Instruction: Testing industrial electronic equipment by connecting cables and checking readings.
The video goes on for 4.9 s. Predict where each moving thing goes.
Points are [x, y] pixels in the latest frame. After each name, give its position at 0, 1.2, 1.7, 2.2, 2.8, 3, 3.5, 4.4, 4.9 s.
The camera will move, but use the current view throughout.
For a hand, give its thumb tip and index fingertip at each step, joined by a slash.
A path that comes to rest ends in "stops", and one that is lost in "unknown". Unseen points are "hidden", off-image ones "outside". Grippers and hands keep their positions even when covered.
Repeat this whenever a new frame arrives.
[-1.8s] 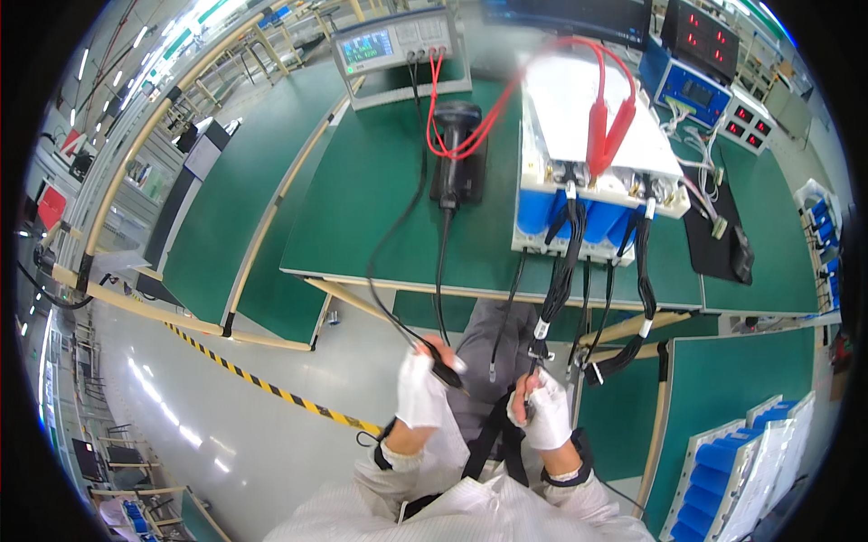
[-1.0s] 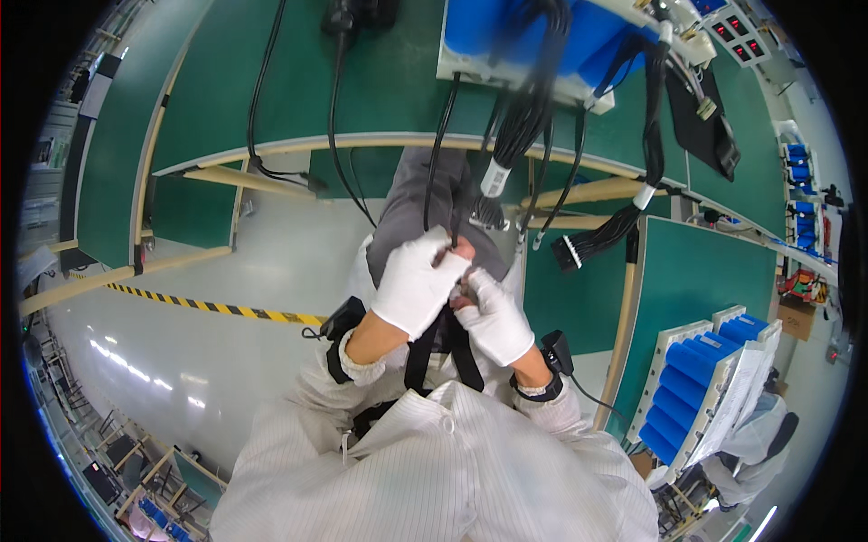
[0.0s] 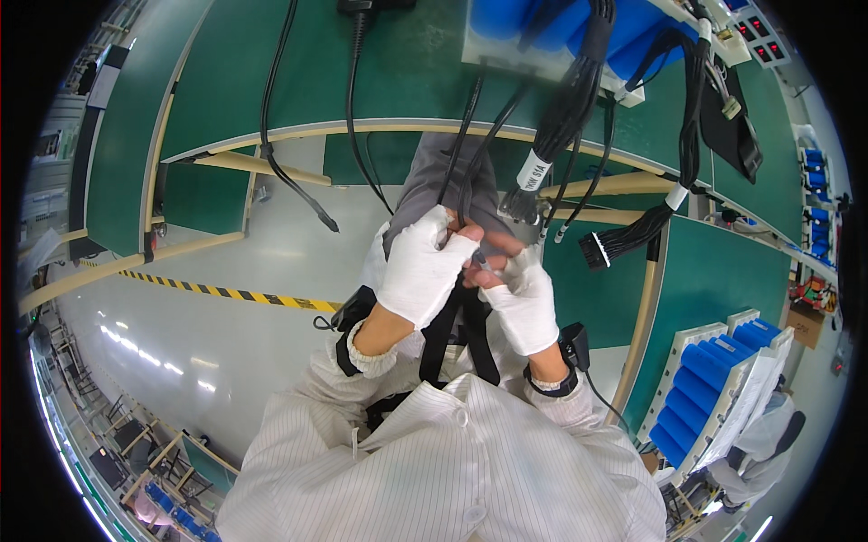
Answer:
black test lead with clip: [321, 214] [321, 214] [321, 214] [321, 214] [321, 214] [321, 214] [321, 214] [334, 194] [380, 252]
thin black battery wire: [486, 146] [502, 140] [497, 165] [491, 204] stops
thin black battery wire: [566, 176] [566, 176] [575, 153] [552, 137] [545, 135] [542, 133] [552, 138] [567, 151] [566, 152]
left hand: [477, 230]/[469, 236] [501, 243]/[494, 242] [439, 221]/[443, 210] unknown
right hand: [475, 276]/[488, 241] [509, 264]/[509, 251] [559, 194]/[560, 174] [531, 196]/[517, 200] [523, 195]/[511, 196] [521, 196]/[510, 195] [524, 204]/[517, 206] [541, 223]/[520, 230] [537, 219]/[522, 224]

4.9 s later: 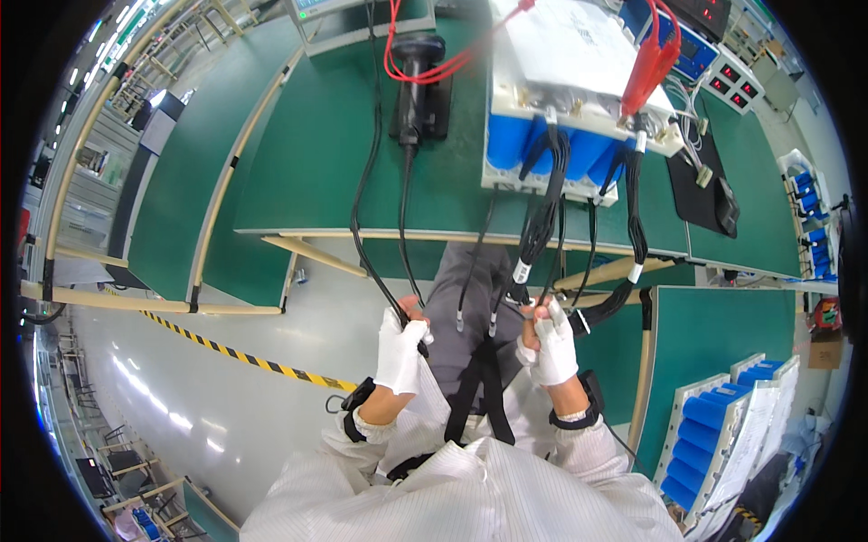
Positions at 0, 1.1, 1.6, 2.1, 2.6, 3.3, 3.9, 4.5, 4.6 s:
black test lead with clip: [414, 336] [463, 342] [470, 342] [462, 341] [446, 319] [449, 320] [449, 316] [463, 330] [467, 330]
thin black battery wire: [559, 251] [553, 275] [557, 271] [541, 247] [547, 243] stops
left hand: [421, 323]/[414, 303] [445, 317]/[450, 303] [446, 320]/[454, 307] [443, 316]/[446, 300] [466, 319]/[461, 302] [468, 321]/[463, 303] [467, 320]/[464, 302] [462, 313]/[471, 300] [465, 313]/[475, 302]
right hand: [542, 306]/[530, 311] [504, 344]/[495, 349] [501, 340]/[496, 343] [712, 247]/[712, 242] [710, 209]/[729, 194] [717, 205]/[739, 196] [687, 222]/[692, 202] [629, 287]/[635, 284] [586, 310]/[588, 306]

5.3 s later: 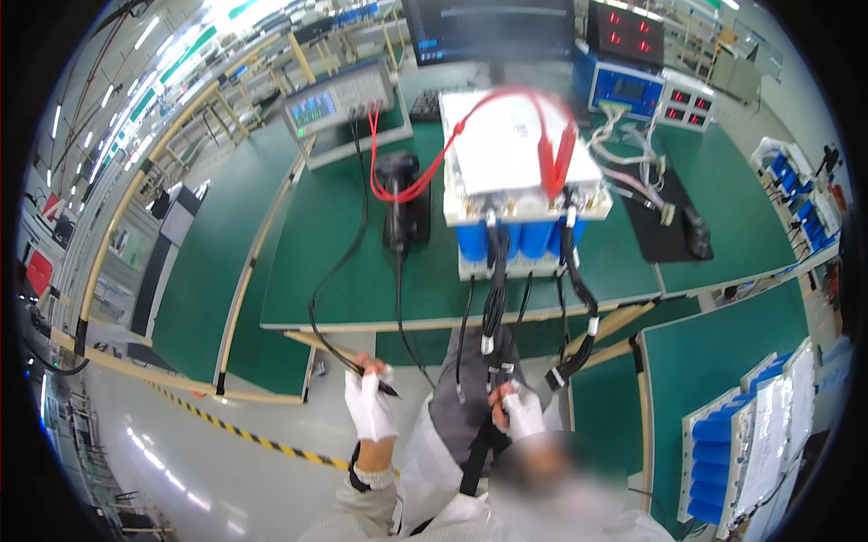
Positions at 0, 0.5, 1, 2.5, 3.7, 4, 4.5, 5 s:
black test lead with clip: [382, 386] [347, 358] stops
red test lead with clips: [555, 165] [555, 165] [555, 165] [555, 165] [555, 165] [555, 165] [564, 142] [615, 160]
thin black battery wire: [521, 318] [527, 314] [498, 362] [496, 357] [526, 311] [529, 303] stops
left hand: [374, 370]/[370, 359] [484, 400]/[480, 386] [500, 382]/[498, 389] [497, 381]/[493, 383] [510, 388]/[508, 396] [505, 373]/[505, 375] [505, 359]/[508, 357] [504, 358]/[508, 355]
right hand: [505, 384]/[494, 400] [483, 413]/[485, 412] [509, 435]/[500, 407] [511, 410]/[509, 406] [536, 393]/[538, 392] [657, 261]/[656, 247] [538, 148]/[560, 107] [605, 145]/[613, 112]

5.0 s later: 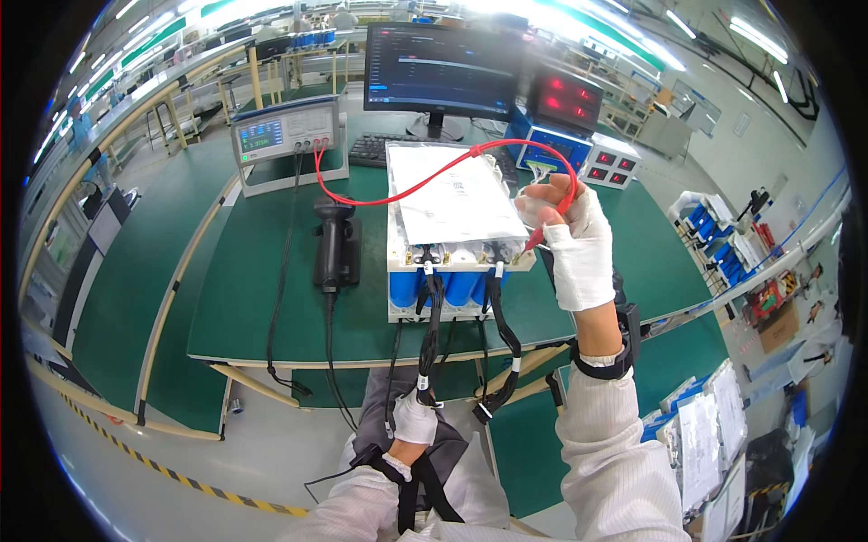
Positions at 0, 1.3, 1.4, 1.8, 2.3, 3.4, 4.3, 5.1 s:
black test lead with clip: [294, 386] [294, 386] [294, 386] [294, 386] [326, 420] [425, 405] [422, 406] [420, 415]
thin black battery wire: [486, 352] [486, 352] [486, 352] [483, 360] [478, 362] [471, 369] stops
left hand: [426, 397]/[430, 394] [426, 407]/[425, 407] [430, 417]/[430, 416] [349, 420]/[332, 404] [307, 402]/[313, 399] [401, 421]/[401, 402] [389, 420]/[390, 413] [388, 419]/[391, 412]
right hand: [540, 208]/[551, 178] [592, 284]/[596, 269] [581, 332]/[578, 330] [484, 381]/[469, 385] [478, 404]/[465, 409] [470, 415]/[458, 429] [449, 421]/[436, 431] [448, 419]/[435, 428]

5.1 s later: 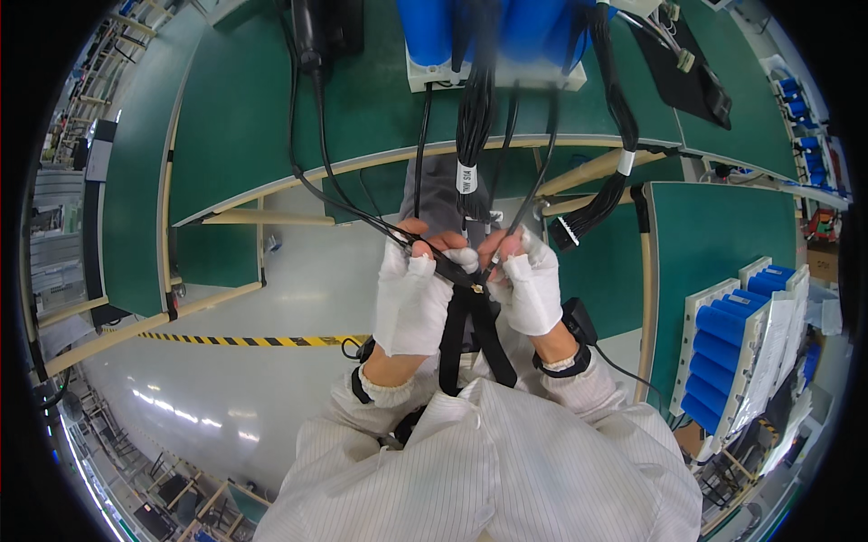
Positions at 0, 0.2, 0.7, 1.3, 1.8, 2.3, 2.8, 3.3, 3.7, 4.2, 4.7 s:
black test lead with clip: [453, 272] [446, 264] [442, 266] [451, 263] [436, 251] [436, 256] stops
thin black battery wire: [544, 165] [547, 140] [530, 164] [545, 146] [538, 147] stops
left hand: [419, 242]/[425, 227] [416, 237]/[423, 218] [416, 240]/[422, 217] [432, 235]/[436, 214] stops
right hand: [507, 239]/[488, 250] [526, 226]/[510, 226] [707, 186]/[701, 188] [717, 165]/[719, 167] [695, 87]/[719, 75] [699, 95]/[711, 80] [699, 94]/[711, 79] [700, 95]/[711, 80] [702, 98]/[716, 83] stops

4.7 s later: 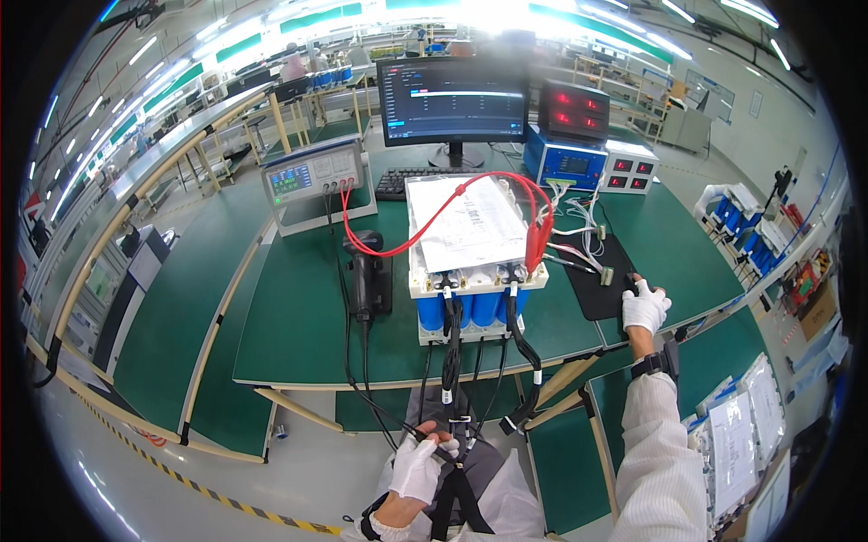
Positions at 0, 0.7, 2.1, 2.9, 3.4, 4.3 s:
black test lead with clip: [437, 450] [438, 449] [441, 437] [445, 449] [338, 443] [320, 430]
left hand: [433, 438]/[432, 425] [435, 436]/[435, 426] [442, 432]/[440, 421] [446, 436]/[444, 427] [350, 437]/[334, 423] [479, 428]/[479, 433]
right hand: [632, 296]/[638, 280] [627, 296]/[635, 274] [624, 333]/[634, 319] [497, 424]/[481, 436] [507, 439]/[498, 453] [495, 467]/[489, 436]

